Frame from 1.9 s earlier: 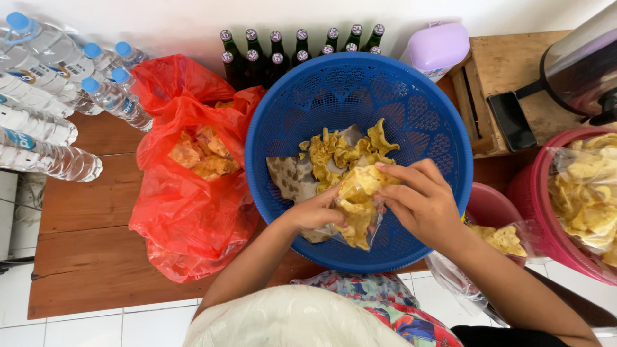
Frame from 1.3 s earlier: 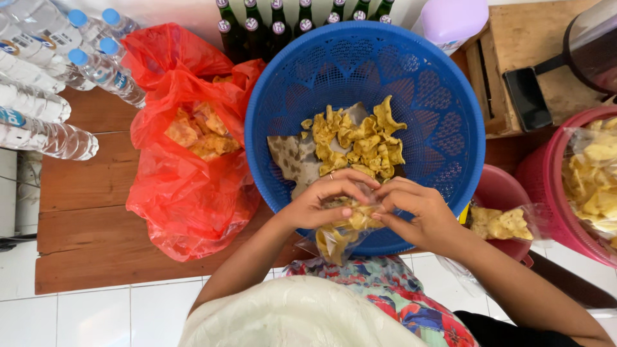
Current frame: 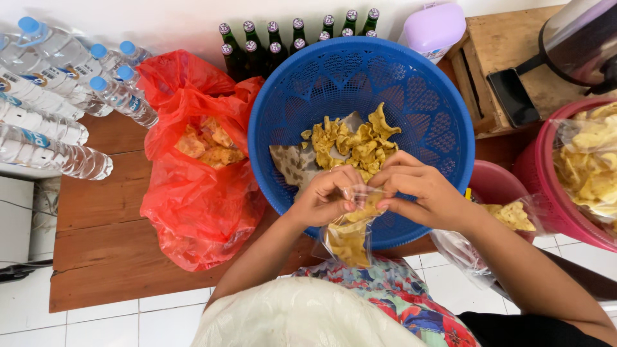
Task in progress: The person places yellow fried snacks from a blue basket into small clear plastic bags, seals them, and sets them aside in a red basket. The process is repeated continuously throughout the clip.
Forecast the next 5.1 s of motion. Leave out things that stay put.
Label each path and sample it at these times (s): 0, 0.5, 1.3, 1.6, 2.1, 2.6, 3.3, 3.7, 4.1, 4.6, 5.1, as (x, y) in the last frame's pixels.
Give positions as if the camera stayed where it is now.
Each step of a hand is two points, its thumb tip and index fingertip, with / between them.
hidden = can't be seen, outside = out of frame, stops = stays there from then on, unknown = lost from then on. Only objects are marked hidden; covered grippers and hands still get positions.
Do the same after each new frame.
clear plastic bag of yellow snacks: (351, 227) (375, 293) (440, 280) (486, 272) (530, 241) (498, 185) (479, 192) stops
small clear plastic bag: hidden hidden hidden hidden hidden hidden hidden (477, 237) (490, 270) (443, 247) (431, 261)
left hand: (355, 207)/(348, 204) (381, 265)/(378, 247) (451, 255)/(458, 234) (498, 240)/(508, 245) (531, 228)/(534, 221) (457, 231)/(455, 220) (422, 217)/(425, 213) (430, 219)/(435, 212) (490, 246)/(494, 219) (438, 225)/(431, 206) (446, 230)/(437, 220)
right hand: (379, 211)/(385, 202) (405, 274)/(413, 264) (485, 267)/(504, 248) (540, 253)/(553, 235) (520, 259)/(536, 229) (487, 201)/(518, 176) (468, 246)/(460, 238) (487, 244)/(487, 239) (507, 258)/(502, 255) (474, 247)/(472, 238) (480, 245)/(460, 232)

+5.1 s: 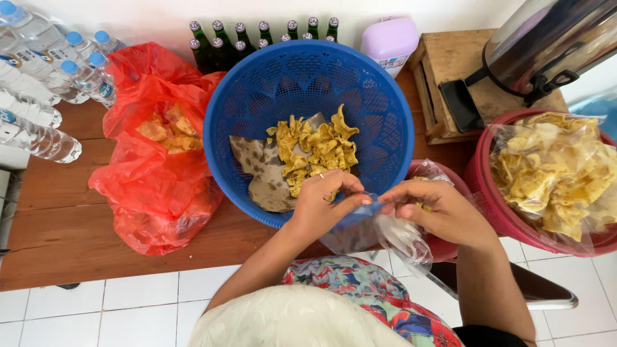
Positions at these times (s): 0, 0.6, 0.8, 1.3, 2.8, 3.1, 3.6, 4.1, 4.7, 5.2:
small clear plastic bag: (353, 229) (350, 178) (348, 161) (352, 169) (310, 192) (286, 204) (291, 167) (293, 157) (287, 165) (248, 149)
left hand: (368, 200)/(358, 190) (360, 206)/(354, 201) (347, 205)/(346, 196) (326, 204)/(331, 201) (305, 211)/(304, 207) (273, 206)/(268, 202) (272, 174)/(275, 169) (282, 138)/(289, 136) (306, 189)/(309, 124) (259, 166)/(257, 130)
right hand: (395, 212)/(382, 204) (360, 202)/(363, 193) (349, 220)/(345, 196) (334, 220)/(332, 199) (307, 216)/(309, 209) (300, 202)/(309, 200) (319, 174)/(300, 151) (316, 172)/(316, 163) (305, 178)/(302, 177) (269, 132)/(262, 125)

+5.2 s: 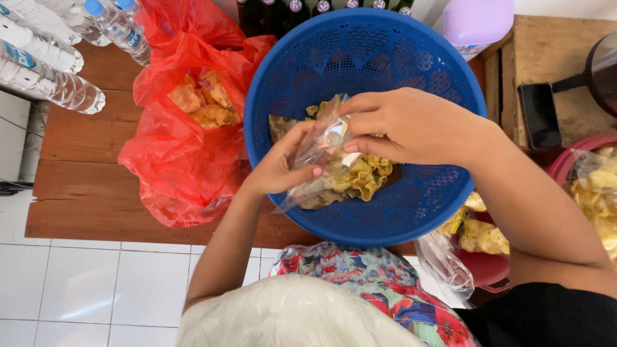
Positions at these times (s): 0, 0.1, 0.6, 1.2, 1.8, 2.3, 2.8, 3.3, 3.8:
small clear plastic bag: (316, 156) (313, 152) (306, 150) (327, 143) (358, 167) (339, 151) (357, 151) (370, 202) (367, 212)
large flat yellow fried snack: (395, 118) (394, 118) (388, 117) (406, 116) (406, 162) (367, 129) (360, 139) (373, 177) (369, 190)
left hand: (320, 171)/(323, 127) (315, 168)/(319, 127) (301, 174)/(302, 122) (324, 173)/(312, 120) (357, 187)/(361, 141) (359, 163)/(333, 120) (380, 185)/(331, 121) (348, 162)/(344, 162) (357, 157)/(352, 158)
right hand: (352, 151)/(344, 138) (358, 135)/(352, 122) (376, 118)/(375, 112) (430, 92)/(425, 98) (410, 136)/(425, 142) (401, 137)/(415, 123) (394, 138)/(389, 129) (393, 152)/(389, 141) (380, 186)/(375, 174)

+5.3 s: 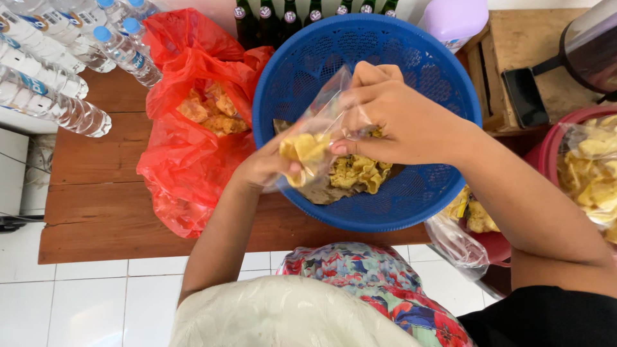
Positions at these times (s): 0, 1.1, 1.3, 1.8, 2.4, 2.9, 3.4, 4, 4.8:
small clear plastic bag: (316, 133) (272, 107) (273, 106) (289, 112) (293, 124) (290, 123) (292, 128) (330, 147) (294, 138)
large flat yellow fried snack: (305, 156) (276, 133) (279, 128) (291, 136) (298, 149) (296, 148) (298, 154) (324, 174) (305, 166)
yellow fried snack piece: hidden (386, 110) (385, 114) (379, 98) (363, 110) (363, 110) (363, 110) hidden hidden
curled yellow fried snack piece: hidden hidden hidden hidden hidden (383, 151) (376, 151) (416, 120) (409, 129)
left hand: (298, 169)/(332, 123) (244, 121)/(296, 115) (253, 121)/(290, 107) (270, 129)/(298, 112) (281, 142)/(304, 127) (277, 142)/(300, 128) (275, 143)/(304, 132) (317, 165)/(322, 135) (291, 158)/(297, 139)
right hand: (337, 159)/(330, 148) (381, 89)/(380, 86) (397, 106)/(399, 99) (393, 104)/(389, 92) (401, 139)/(405, 126) (395, 142)/(393, 139) (384, 144)/(389, 140) (426, 137)/(431, 102) (361, 168)/(371, 154)

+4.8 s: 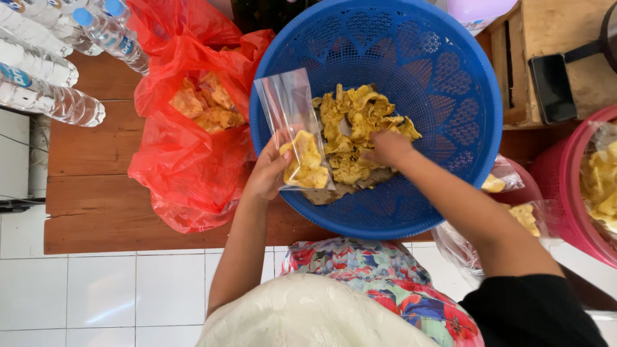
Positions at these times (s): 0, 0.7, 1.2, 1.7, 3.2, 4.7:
small clear plastic bag: (294, 131) (330, 153) (388, 196) (405, 215) (387, 216) (395, 204)
large flat yellow fried snack: (306, 161) (324, 183) (365, 218) (375, 230) (363, 235) (387, 229)
folded yellow fried snack piece: (359, 164) (389, 131) (458, 163) (454, 194) (403, 198) (398, 185)
left hand: (291, 153)/(298, 130) (319, 167)/(330, 143) (369, 188)/(397, 180) (388, 201)/(411, 198) (377, 227)/(390, 188) (394, 205)/(390, 181)
right hand: (364, 157)/(376, 141) (413, 135)/(399, 116) (489, 165)/(473, 147) (472, 180)/(461, 173) (431, 185)/(446, 185) (430, 202)/(433, 177)

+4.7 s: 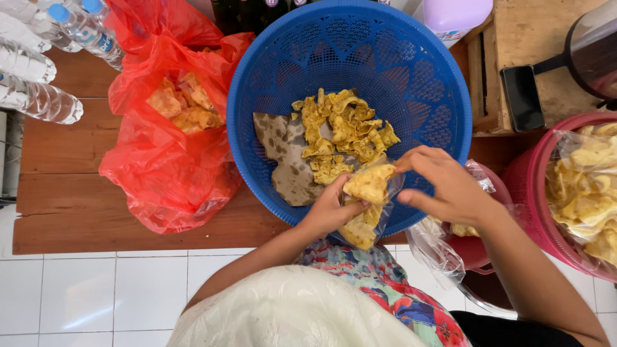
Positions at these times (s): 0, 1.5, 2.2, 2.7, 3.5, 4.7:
small clear plastic bag: (366, 202) (370, 221) (370, 210) (372, 209) (367, 225) (381, 230)
large flat yellow fried snack: (361, 227) (358, 243) (352, 239) (359, 237) (358, 246) (369, 256)
folded yellow fried snack piece: (369, 183) (378, 207) (375, 202) (378, 196) (375, 216) (393, 221)
left hand: (368, 204)/(365, 180) (372, 187)/(365, 182) (364, 225)/(374, 185) (364, 214)/(369, 185) (374, 195)/(389, 173) (398, 184)/(409, 170)
right hand: (398, 199)/(402, 174) (385, 205)/(389, 184) (395, 185)/(396, 183) (389, 201)/(386, 183) (378, 209)/(381, 210) (407, 212)/(401, 206)

